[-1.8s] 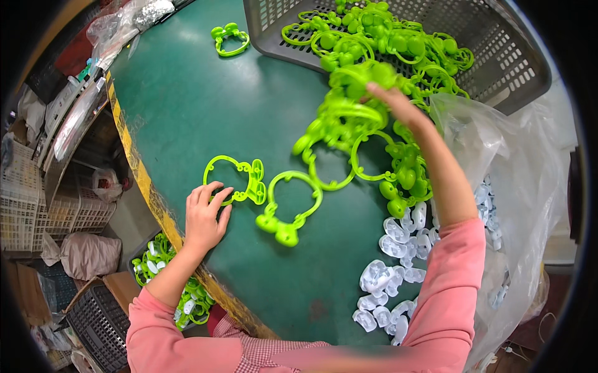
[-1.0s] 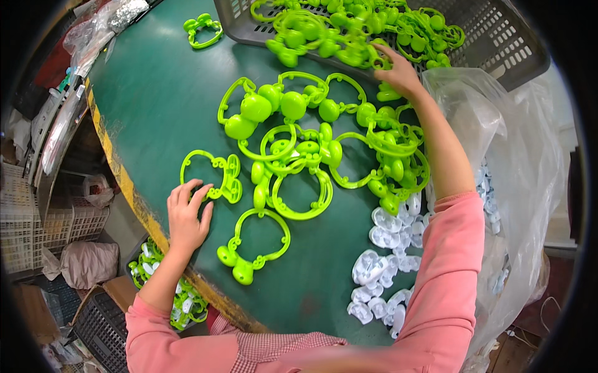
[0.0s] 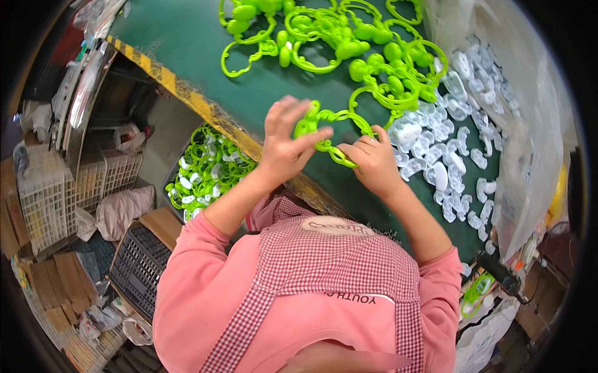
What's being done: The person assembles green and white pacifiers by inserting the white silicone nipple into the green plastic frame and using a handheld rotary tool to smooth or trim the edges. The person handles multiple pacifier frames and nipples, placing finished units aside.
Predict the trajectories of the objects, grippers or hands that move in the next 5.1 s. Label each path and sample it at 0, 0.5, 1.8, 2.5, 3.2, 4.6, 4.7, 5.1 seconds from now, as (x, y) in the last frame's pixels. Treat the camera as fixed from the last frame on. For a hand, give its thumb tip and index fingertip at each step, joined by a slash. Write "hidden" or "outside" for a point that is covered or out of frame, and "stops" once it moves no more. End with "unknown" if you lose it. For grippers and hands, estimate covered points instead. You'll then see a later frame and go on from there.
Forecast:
green frog-shaped ring frame: (336, 133) (370, 144) (399, 173) (406, 181) (392, 182) (374, 201) (377, 202) (387, 204)
white oval plastic cover: hidden (440, 177) (440, 177) (440, 177) (440, 177) (440, 177) (417, 210) (406, 213)
translucent plastic cover: hidden hidden (461, 126) (403, 167) (397, 168) (378, 190) (382, 192) (391, 195)
left hand: (312, 140)/(326, 124) (359, 139)/(363, 129) (396, 147)/(398, 139) (405, 158)/(407, 141) (388, 156)/(387, 135) (377, 183)/(375, 177) (381, 185)/(379, 179) (383, 175)/(386, 185)
right hand: (347, 154)/(343, 146) (370, 194)/(382, 173) (449, 128)/(454, 116) (408, 163)/(413, 155) (412, 170)/(405, 157) (428, 217)/(427, 205) (416, 221)/(411, 208) (398, 220)/(415, 208)

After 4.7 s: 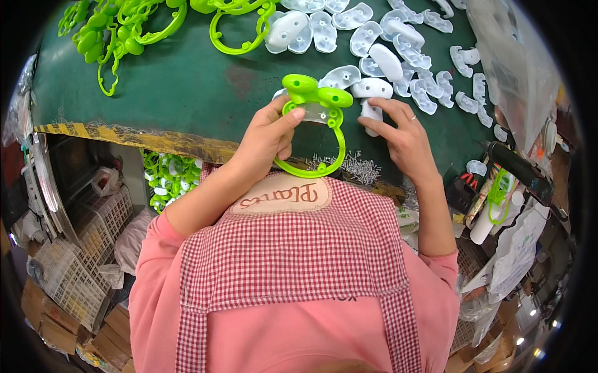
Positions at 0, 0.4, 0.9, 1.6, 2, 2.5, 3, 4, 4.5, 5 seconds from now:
green frog-shaped ring frame: (311, 129) (323, 125) (329, 124) (310, 123) (199, 116) (176, 117) stops
green frog-shaped ring frame: (239, 25) (239, 25) (239, 25) (239, 25) (239, 25) (253, 65) (325, 130) (317, 95) (322, 100) (309, 100)
green frog-shaped ring frame: hidden hidden hidden hidden outside (255, 17) (244, 28) stops
white oval plastic cover: (372, 117) (344, 131) (330, 123) (308, 127) (193, 101) (176, 106) stops
translucent plastic cover: hidden hidden hidden hidden hidden hidden hidden outside (316, 80) (307, 92)
left hand: (301, 106)/(306, 98) (294, 93)/(317, 102) (338, 124)/(329, 98) (307, 134)/(303, 102) (186, 105)/(178, 99) (211, 55)/(233, 38) (315, 105)/(328, 95) (290, 66)/(307, 56) (293, 72)/(304, 56) (284, 85)/(282, 62)
right hand: (385, 129)/(369, 116) (351, 139)/(363, 117) (338, 127)/(345, 118) (324, 128)/(329, 83) (278, 14)/outside (272, 136)/(267, 120) (422, 20)/(421, 12) outside (328, 78)/(335, 60) (327, 96)/(316, 75)

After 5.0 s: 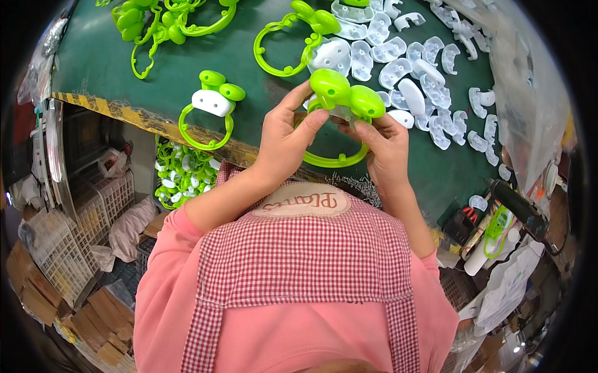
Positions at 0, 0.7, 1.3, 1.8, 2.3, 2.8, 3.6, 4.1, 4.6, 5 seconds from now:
green frog-shaped ring frame: (340, 121) (313, 143) (336, 143) (335, 144) (337, 141) (339, 146) (358, 150) stops
white oval plastic cover: (400, 118) (383, 112) (350, 138) (349, 142) (345, 141) (344, 138) (364, 138) stops
translucent plastic cover: (341, 114) (315, 129) (339, 126) hidden hidden hidden hidden hidden hidden hidden
black electric screwdriver: (520, 209) (520, 209) (520, 209) (520, 209) (520, 209) (520, 209) (462, 238) (467, 253) (470, 246) (469, 244)
left hand: (323, 104)/(321, 81) (295, 124)/(305, 118) (326, 118)/(332, 113) (317, 112)/(337, 118) (337, 135)/(336, 113) (341, 134)/(335, 114) (350, 151)/(348, 131) (376, 190)/(380, 185) (372, 192)/(372, 182) (358, 180)/(361, 171)
right hand: (359, 121)/(350, 99) (370, 125)/(388, 91) (349, 152)/(354, 128) (359, 150)/(359, 127) (349, 151)/(370, 115) (436, 158)/(460, 149) (436, 220)/(465, 188) (446, 258)/(489, 198) (454, 264)/(500, 194) (452, 270)/(504, 194)

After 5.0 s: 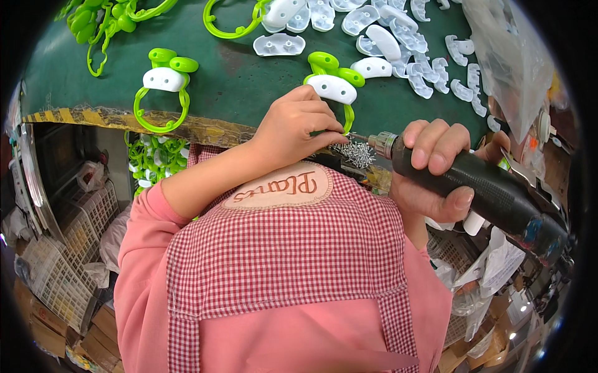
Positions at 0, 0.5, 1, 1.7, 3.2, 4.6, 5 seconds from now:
white oval plastic cover: (332, 89) (332, 89) (343, 92) (338, 87) (338, 87) (340, 95) (341, 97)
black electric screwdriver: (480, 190) (478, 177) (430, 119) (455, 108) (473, 174) (484, 138) (447, 100)
left hand: (335, 139)/(337, 128) (334, 134)/(339, 124) (336, 100)/(329, 94) (338, 107)/(333, 96) (346, 138)/(348, 128) (339, 105)/(345, 81) (341, 104)/(344, 83)
right hand: (469, 223)/(510, 127) (468, 224)/(504, 92) (377, 115)/(416, 59) (466, 172)/(467, 36) (476, 209)/(482, 113) (458, 151)/(456, 67) (397, 103)/(411, 38)

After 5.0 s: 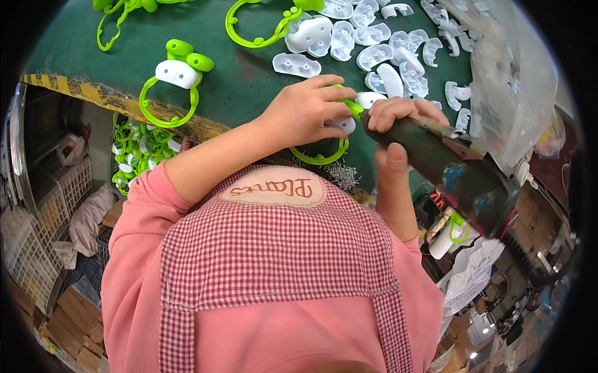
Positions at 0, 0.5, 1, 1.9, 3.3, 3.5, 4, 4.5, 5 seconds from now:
green frog-shaped ring frame: (173, 88) (173, 88) (173, 88) (173, 88) (173, 88) (173, 88) (173, 88) (281, 114) (300, 121)
green frog-shaped ring frame: (326, 127) (336, 124) (336, 124) (328, 130) (382, 130) stops
white oval plastic cover: (178, 74) (178, 74) (178, 74) (178, 74) (178, 74) (178, 74) (178, 74) (284, 99) (309, 109)
white oval plastic cover: (342, 124) (349, 119) (349, 119) (343, 123) (389, 123) stops
black electric screwdriver: (441, 168) (443, 198) (455, 203) (434, 127) (442, 221) (442, 217) (445, 194) (445, 183) (416, 187)
left hand: (340, 129)/(347, 111) (337, 137)/(344, 127) (336, 148)/(343, 140) (331, 128)/(340, 108) (334, 162)/(335, 153) (331, 157)/(332, 148) (301, 149)/(313, 125) (270, 111)/(270, 85) (305, 118)/(308, 93)
right hand: (398, 152)/(421, 91) (431, 205)/(445, 137) (448, 252)/(470, 139) (373, 122)/(385, 49) (430, 263)/(455, 157) (428, 263)/(455, 150) (427, 208)/(417, 136) (427, 203)/(441, 107) (362, 182)/(390, 93)

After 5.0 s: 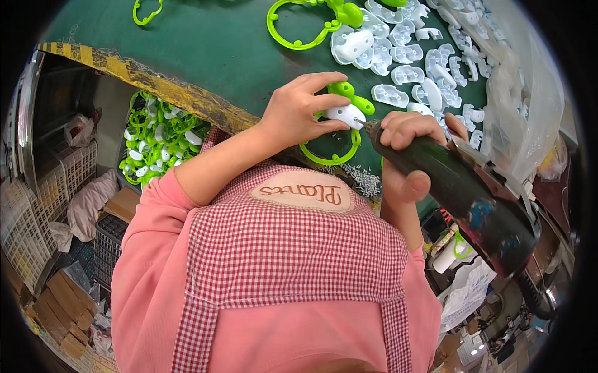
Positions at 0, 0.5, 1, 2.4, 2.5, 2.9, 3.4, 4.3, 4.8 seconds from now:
green frog-shaped ring frame: (335, 127) (337, 125) (341, 125) (339, 126) (339, 124) (345, 123) (345, 123) (339, 125) (350, 112)
black electric screwdriver: (452, 190) (455, 149) (453, 189) (449, 167) (430, 161) (459, 183) (471, 187) (473, 150) (471, 198)
left hand: (339, 125)/(346, 101) (341, 124)/(345, 102) (341, 155)/(337, 147) (338, 121)/(353, 101) (334, 120)/(349, 99) (341, 153)/(342, 142) (350, 145)/(353, 132) (346, 122)/(350, 101) (353, 150)/(362, 139)
right hand: (412, 182)/(433, 110) (424, 163)/(435, 79) (450, 233)/(466, 128) (422, 177)/(416, 89) (415, 182)/(412, 103) (457, 232)/(472, 122) (461, 242)/(482, 125) (454, 157)/(456, 77) (462, 233)/(471, 142)

